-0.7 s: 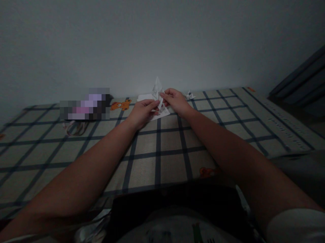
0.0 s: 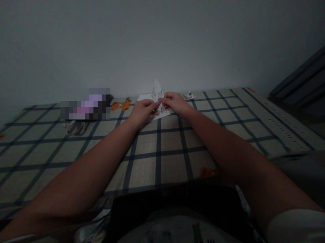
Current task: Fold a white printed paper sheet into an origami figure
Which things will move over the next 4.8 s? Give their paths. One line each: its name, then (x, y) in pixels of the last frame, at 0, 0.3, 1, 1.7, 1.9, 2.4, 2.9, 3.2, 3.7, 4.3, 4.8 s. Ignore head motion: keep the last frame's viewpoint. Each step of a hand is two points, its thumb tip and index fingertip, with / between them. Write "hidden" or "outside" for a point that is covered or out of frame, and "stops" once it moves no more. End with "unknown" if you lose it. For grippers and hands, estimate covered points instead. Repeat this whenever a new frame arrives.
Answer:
partly folded white printed origami paper: (157, 95) (159, 96) (155, 94) (154, 101) (155, 99) (156, 100) (157, 100) stops
left hand: (160, 103)/(156, 110) (161, 103)/(157, 107) (157, 98)/(158, 98) (154, 111)/(155, 103) (155, 102)/(155, 101) (156, 102)/(156, 101) (158, 103)/(158, 102) (160, 103)/(158, 102) (160, 105)/(158, 103) (158, 105)/(159, 105) (160, 107)/(161, 108)
right hand: (159, 99)/(165, 103) (159, 96)/(165, 101) (156, 101)/(156, 99) (159, 104)/(155, 102) (161, 102)/(157, 101) (160, 103)/(157, 102) (160, 102)/(159, 103) (160, 101)/(159, 102) (160, 102)/(159, 102) (163, 98)/(162, 98) (163, 99)/(162, 99)

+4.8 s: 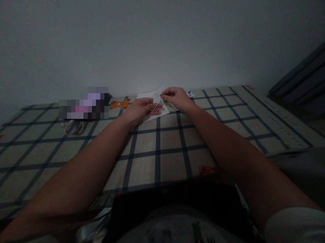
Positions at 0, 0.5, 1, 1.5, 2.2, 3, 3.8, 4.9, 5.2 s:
partly folded white printed origami paper: (157, 98) (156, 98) (156, 98) (154, 96) (152, 95) (152, 97) (152, 101) (154, 105) (155, 101)
left hand: (159, 105)/(159, 107) (159, 104)/(157, 109) (157, 104)/(154, 108) (157, 101)/(154, 107) (157, 99)/(152, 104) (157, 101)/(154, 104) (152, 97)/(150, 100) (154, 97)/(151, 101) (157, 98)/(154, 100)
right hand: (161, 97)/(161, 97) (159, 100)/(158, 100) (159, 98)/(160, 93) (157, 96)/(159, 93) (157, 99)/(159, 102) (157, 106)/(159, 109) (157, 108)/(159, 109) (154, 103)/(160, 108) (157, 99)/(158, 99)

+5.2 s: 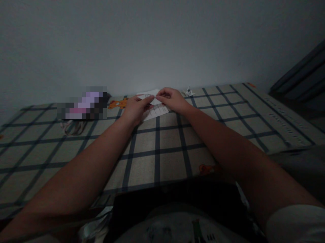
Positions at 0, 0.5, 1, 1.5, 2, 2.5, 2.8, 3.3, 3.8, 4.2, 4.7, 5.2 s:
right hand: (157, 97)/(158, 98) (155, 104)/(155, 102) (156, 100)/(159, 102) (156, 99)/(159, 101) (157, 98)/(156, 98) (156, 100)/(159, 96) (156, 99)/(160, 96) (156, 103)/(158, 98) (156, 103)/(159, 98) (157, 105)/(159, 100) (155, 106)/(156, 98) (155, 99)/(157, 102)

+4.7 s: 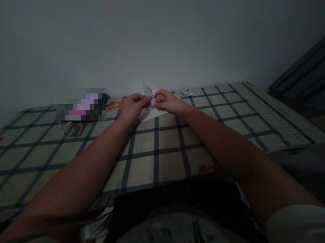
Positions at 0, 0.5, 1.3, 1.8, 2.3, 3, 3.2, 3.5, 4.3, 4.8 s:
left hand: (151, 98)/(148, 102) (150, 95)/(149, 102) (154, 98)/(154, 97) (155, 100)/(154, 97) (153, 99)/(151, 95) (153, 99)/(153, 97) (153, 98)/(152, 97) (153, 97)/(152, 98) (151, 98)/(150, 96) (152, 97)/(148, 91)
right hand: (154, 107)/(154, 98) (153, 99)/(155, 102) (153, 96)/(155, 96) (155, 96)/(156, 96) (156, 99)/(157, 96) (155, 98)/(152, 97) (154, 96)/(153, 96) stops

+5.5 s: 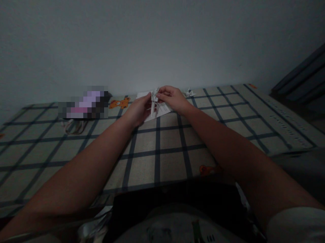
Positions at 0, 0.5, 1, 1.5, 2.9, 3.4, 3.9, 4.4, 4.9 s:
left hand: (153, 91)/(157, 96) (156, 96)/(156, 102) (154, 97)/(156, 99) (155, 98)/(157, 102) (159, 104)/(161, 96) (157, 102)/(158, 103) (156, 101)/(156, 104) (156, 96)/(155, 98) (156, 96)/(154, 97)

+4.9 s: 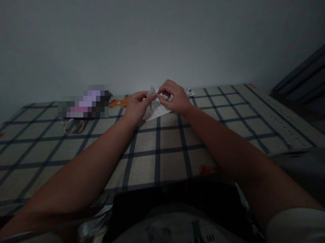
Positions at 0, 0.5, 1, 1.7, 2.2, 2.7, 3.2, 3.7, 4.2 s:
partly folded white printed origami paper: (152, 99) (151, 99) (151, 99) (150, 98) (151, 98) (152, 98) (150, 96) (156, 94) (156, 94)
left hand: (157, 95)/(154, 96) (156, 96)/(155, 97) (156, 96)/(155, 96) (154, 94)/(153, 95) (153, 94)/(153, 95) (153, 94)/(152, 95) (150, 93)/(150, 92) (157, 98)/(156, 92) (157, 97)/(154, 92)
right hand: (158, 97)/(159, 97) (157, 95)/(158, 96) (156, 93)/(157, 95) (156, 94)/(158, 97) (157, 92)/(159, 98) (156, 93)/(159, 97) (162, 86)/(159, 87) (156, 98)/(157, 94) (157, 96)/(157, 97)

